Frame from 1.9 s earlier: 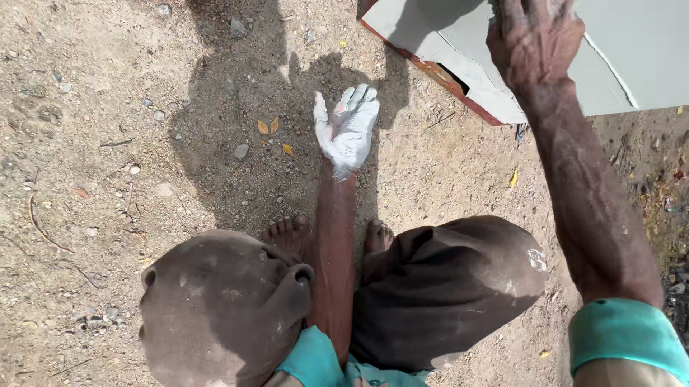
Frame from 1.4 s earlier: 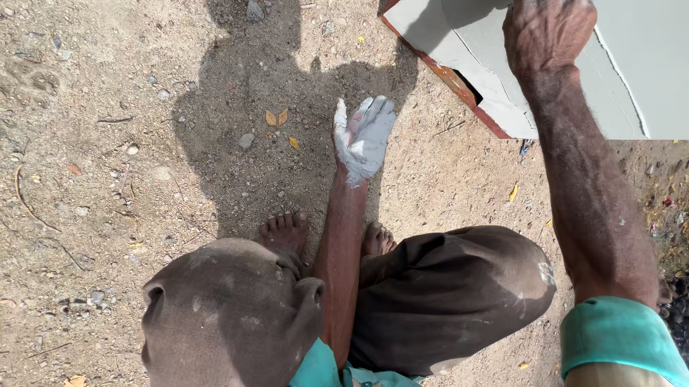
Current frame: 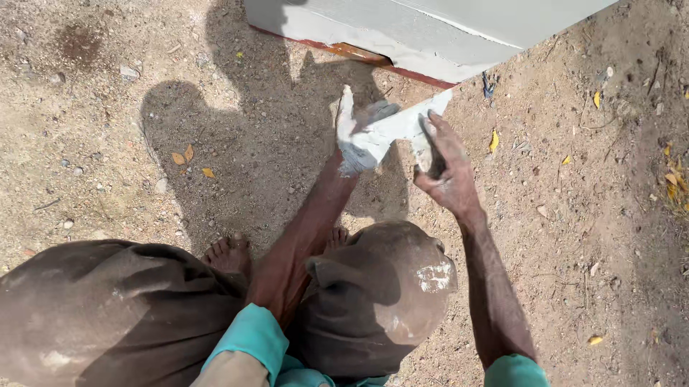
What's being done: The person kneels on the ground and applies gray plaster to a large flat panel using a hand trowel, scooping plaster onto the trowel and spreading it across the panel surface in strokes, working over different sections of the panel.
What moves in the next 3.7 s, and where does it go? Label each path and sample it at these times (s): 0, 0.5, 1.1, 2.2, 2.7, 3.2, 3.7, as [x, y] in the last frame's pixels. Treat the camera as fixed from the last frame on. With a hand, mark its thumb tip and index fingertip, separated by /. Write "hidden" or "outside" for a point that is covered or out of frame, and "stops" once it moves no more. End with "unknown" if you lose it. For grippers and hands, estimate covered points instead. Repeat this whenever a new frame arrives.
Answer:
T-shaped plaster trowel: [411, 129] [389, 136] [371, 145] [440, 113] [441, 96] [392, 117] [338, 141]
left hand: [345, 92]/[387, 96] [227, 83]/[287, 54] [307, 74]/[337, 71] [242, 101]/[273, 113] [232, 98]/[264, 113] [289, 83]/[314, 94] [286, 88]/[328, 75]
right hand: [425, 175]/[427, 120] [388, 159]/[391, 129] [374, 167]/[376, 142] [463, 109]/[449, 94] [467, 77]/[445, 65] unknown

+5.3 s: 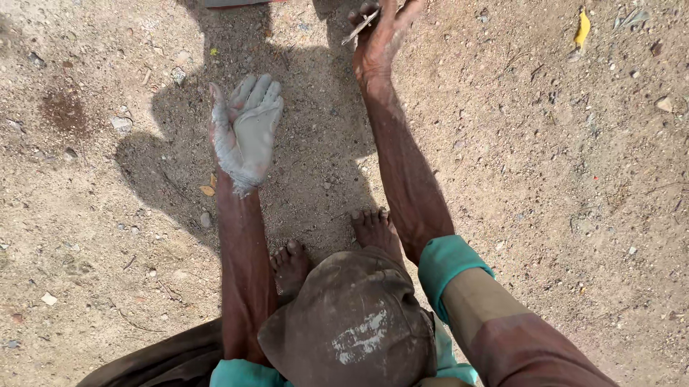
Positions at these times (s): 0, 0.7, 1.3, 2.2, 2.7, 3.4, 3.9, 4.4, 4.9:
T-shaped plaster trowel: [365, 24] [402, 98] [340, 159] [392, 77] [427, 23] [344, 83] [306, 130] [328, 166] [315, 61]
left hand: [211, 92]/[253, 78] [270, 89]/[318, 49] [212, 36]/outside [165, 145]/[203, 114] [184, 139]/[226, 108] [201, 103]/[239, 81] [136, 114]/[182, 46] [254, 99]/[296, 73] [174, 160]/[188, 80]
right hand: outside [392, 149]/[380, 105] [358, 183]/[337, 142] unknown

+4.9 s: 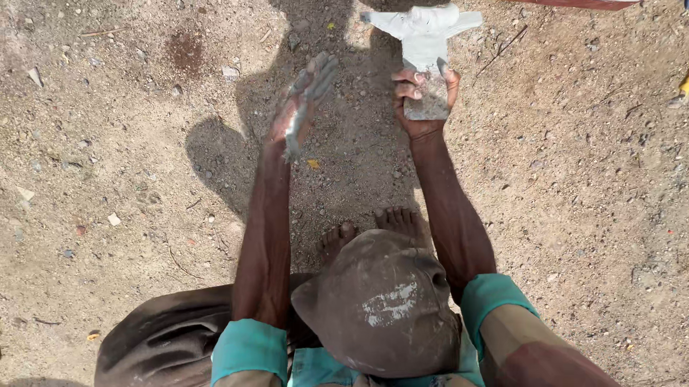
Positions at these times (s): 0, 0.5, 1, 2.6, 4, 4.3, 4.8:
T-shaped plaster trowel: [425, 54] [423, 23] [434, 20] outside [472, 106] [434, 68] [405, 51]
left hand: [283, 112]/[311, 46] [285, 94]/[305, 82] [289, 85]/[308, 74] [256, 76]/[288, 60] [254, 85]/[317, 39] [223, 87]/[273, 34] [213, 87]/[263, 50]
right hand: [450, 55]/[428, 43] [448, 4]/outside outside outside [486, 116]/[462, 102] [454, 64]/[425, 46] [428, 35]/[406, 17]

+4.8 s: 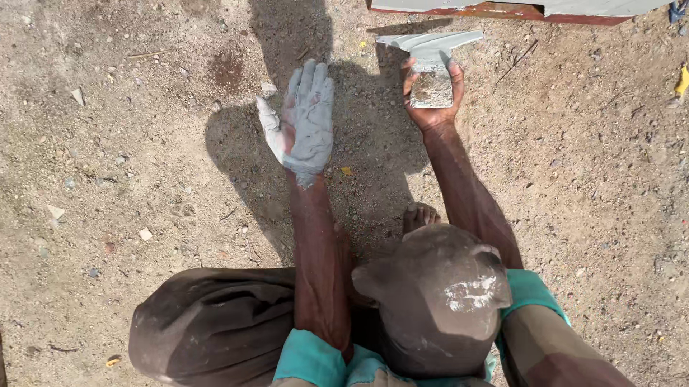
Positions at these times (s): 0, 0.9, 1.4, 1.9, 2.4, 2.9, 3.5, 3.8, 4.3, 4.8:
T-shaped plaster trowel: [431, 65] [416, 26] outside outside [364, 112] [437, 101] [436, 45] [436, 40] [458, 21] [425, 74]
left hand: [255, 101]/[300, 68] [241, 126]/[281, 93] [241, 122]/[282, 89] [257, 94]/[301, 66] [304, 76]/[354, 41] [248, 99]/[302, 56] [242, 130]/[283, 101] [239, 133]/[280, 106] [246, 135]/[286, 105] [273, 106]/[312, 84]
right hand: [454, 49]/[431, 35] [442, 7]/outside outside outside [396, 164]/[378, 114] [441, 105]/[432, 83] [464, 30]/[439, 21] [462, 18]/[431, 7] outside unknown

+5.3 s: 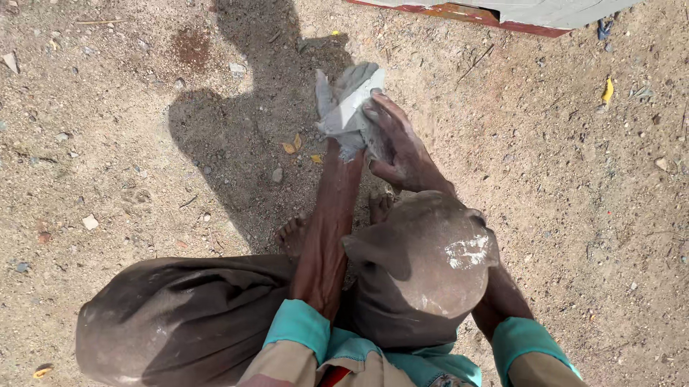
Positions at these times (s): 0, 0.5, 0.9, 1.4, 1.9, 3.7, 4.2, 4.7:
T-shaped plaster trowel: [364, 113] [450, 91] [445, 52] [482, 50] [529, 47] hidden hidden [417, 109]
left hand: [307, 70]/[359, 59] [268, 75]/[319, 53] [253, 95]/[300, 75] [257, 90]/[306, 72] [310, 58]/[352, 52] [284, 71]/[337, 59] [334, 60]/[370, 56] [407, 79]/[404, 70]
right hand: [384, 161]/[384, 108] [464, 87]/[440, 81] [468, 26]/[447, 20] unknown

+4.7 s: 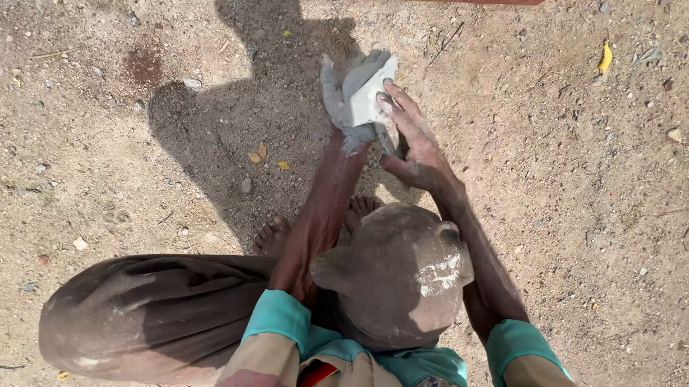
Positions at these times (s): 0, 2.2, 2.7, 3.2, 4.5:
T-shaped plaster trowel: [377, 105] hidden [431, 106] [407, 89] [412, 26]
left hand: [357, 77]/[351, 68] [317, 41]/[371, 44] [346, 65]/[402, 53] [226, 46]/outside [222, 88]/[279, 58]

